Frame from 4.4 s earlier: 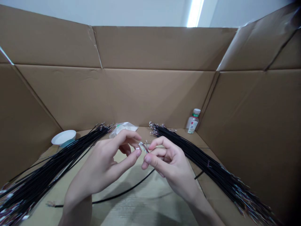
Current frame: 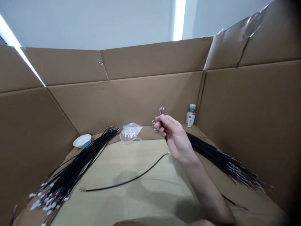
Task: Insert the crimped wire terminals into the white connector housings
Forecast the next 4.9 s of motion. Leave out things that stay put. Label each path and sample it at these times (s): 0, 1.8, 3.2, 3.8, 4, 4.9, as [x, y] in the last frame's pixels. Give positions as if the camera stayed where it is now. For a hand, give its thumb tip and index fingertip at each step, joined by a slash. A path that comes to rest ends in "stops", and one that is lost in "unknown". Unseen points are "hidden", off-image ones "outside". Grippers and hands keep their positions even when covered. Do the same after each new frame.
black cable with crimped wire ends: [166, 138] [185, 151] [181, 138] [182, 143] stops
right hand: [160, 115]/[156, 120] [154, 121]/[156, 128] [149, 125]/[151, 128] [152, 122]/[151, 130] stops

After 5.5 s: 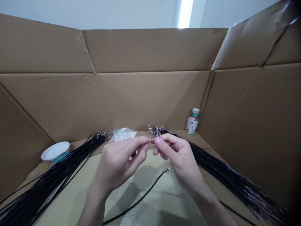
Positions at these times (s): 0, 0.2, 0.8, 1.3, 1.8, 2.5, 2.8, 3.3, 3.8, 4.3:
black cable with crimped wire ends: [223, 204] [228, 213] [230, 215] [226, 211] [218, 200] [209, 186] [209, 186] [209, 187] [207, 186] [197, 180]
white connector housing: hidden [133, 135] [140, 136] [147, 138] [152, 138] [154, 139] stops
left hand: [145, 146]/[151, 143] [142, 134]/[136, 126] [147, 139]/[149, 138] [149, 138]/[150, 134] [153, 134]/[154, 135] [155, 135]/[154, 138] [155, 134]/[154, 141] [155, 134]/[153, 140] [157, 136]/[154, 139] [156, 136]/[153, 139]
right hand: [153, 138]/[153, 149] [153, 140]/[153, 147] [159, 138]/[159, 145] [160, 138]/[159, 144] [159, 137]/[160, 144] [162, 140]/[161, 144] [162, 141]/[160, 146] [161, 141]/[161, 148] [160, 141]/[159, 147] [158, 142]/[159, 148]

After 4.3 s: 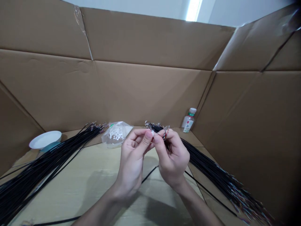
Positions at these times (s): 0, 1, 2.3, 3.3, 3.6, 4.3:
black cable with crimped wire ends: [190, 176] [173, 166] [170, 151] [217, 205] [217, 208] [178, 186]
white connector housing: [153, 133] [155, 136] [159, 145] [154, 140] [155, 140] [151, 133]
left hand: [154, 131]/[150, 133] [157, 132]/[155, 135] [162, 137]/[159, 143] [157, 135]/[154, 139] [160, 136]/[155, 140] [151, 131]/[149, 131]
right hand: [156, 137]/[156, 142] [163, 138]/[165, 144] [169, 146]/[170, 154] [160, 139]/[160, 146] [159, 139]/[160, 147] [162, 135]/[161, 139]

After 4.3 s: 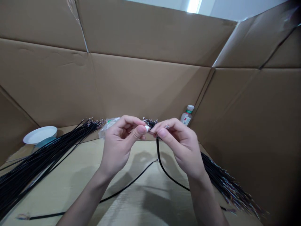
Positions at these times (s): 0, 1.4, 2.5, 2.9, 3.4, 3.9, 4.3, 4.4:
black cable with crimped wire ends: [172, 179] [187, 186] [195, 186] [191, 185] [187, 184] [187, 187] [184, 181] [184, 182]
white connector housing: [147, 128] [158, 128] [182, 119] [173, 121] [169, 124] [167, 127] [161, 127] [160, 127]
black cable with fitted white plug: [105, 200] [78, 208] [74, 215] [119, 201] [121, 209] [121, 218] [120, 215] [120, 215]
left hand: [147, 126]/[145, 126] [161, 163]/[160, 157] [175, 161]/[169, 165] [165, 137]/[159, 139] [160, 137]/[160, 134] [159, 139]/[162, 132] [157, 136]/[155, 131] [157, 136]/[155, 131]
right hand: [158, 130]/[157, 134] [167, 123]/[169, 129] [190, 116]/[191, 122] [181, 119]/[183, 124] [180, 125]/[181, 127] [176, 127]/[179, 129] [169, 126]/[170, 127] [168, 126]/[170, 126]

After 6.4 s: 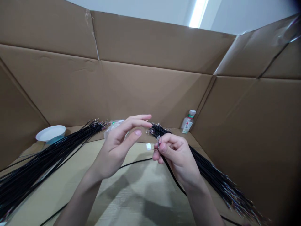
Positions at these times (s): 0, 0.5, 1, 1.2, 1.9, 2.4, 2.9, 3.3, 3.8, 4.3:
black cable with crimped wire ends: [179, 186] [178, 185] [179, 189] [180, 189] [170, 176] [173, 186] [177, 183] [179, 182] [178, 187] [179, 189]
white connector housing: [149, 146] [147, 147] [149, 141] [150, 139] [148, 138] [146, 137] [153, 141] [156, 143] stops
left hand: [142, 128]/[153, 128] [143, 134]/[155, 138] [140, 137]/[157, 137] [145, 141]/[157, 137] [149, 139]/[149, 138] [149, 140]/[148, 134] [157, 142]/[143, 135] [159, 145]/[145, 135] [157, 148]/[148, 135] [159, 147]/[148, 134]
right hand: [155, 143]/[155, 149] [154, 140]/[151, 148] [156, 135]/[153, 145] [157, 133]/[153, 142] [152, 138]/[152, 139] [152, 138]/[149, 142] [155, 144]/[161, 152] [158, 148]/[163, 154] [160, 152]/[163, 157] [159, 147]/[163, 154]

